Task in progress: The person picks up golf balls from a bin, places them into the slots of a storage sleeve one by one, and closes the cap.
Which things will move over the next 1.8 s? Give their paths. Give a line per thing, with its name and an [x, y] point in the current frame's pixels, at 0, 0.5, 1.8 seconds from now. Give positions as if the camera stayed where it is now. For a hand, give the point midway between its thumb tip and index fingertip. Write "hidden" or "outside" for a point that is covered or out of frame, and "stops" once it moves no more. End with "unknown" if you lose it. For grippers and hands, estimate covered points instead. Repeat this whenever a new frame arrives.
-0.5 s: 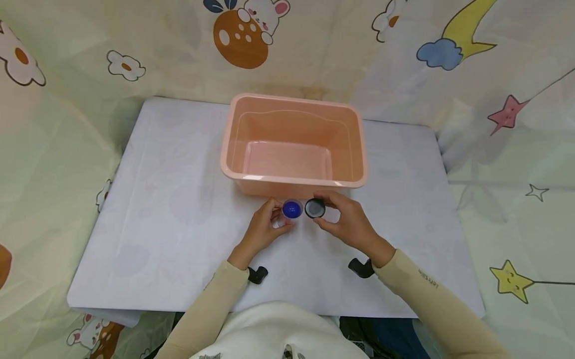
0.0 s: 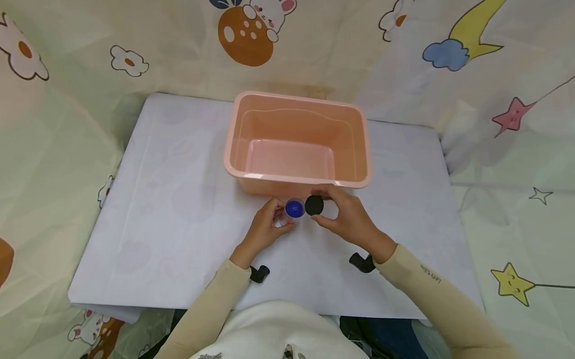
round black cap: [314, 204] [300, 209] [295, 207]
right hand: [314, 205] [293, 210] unknown

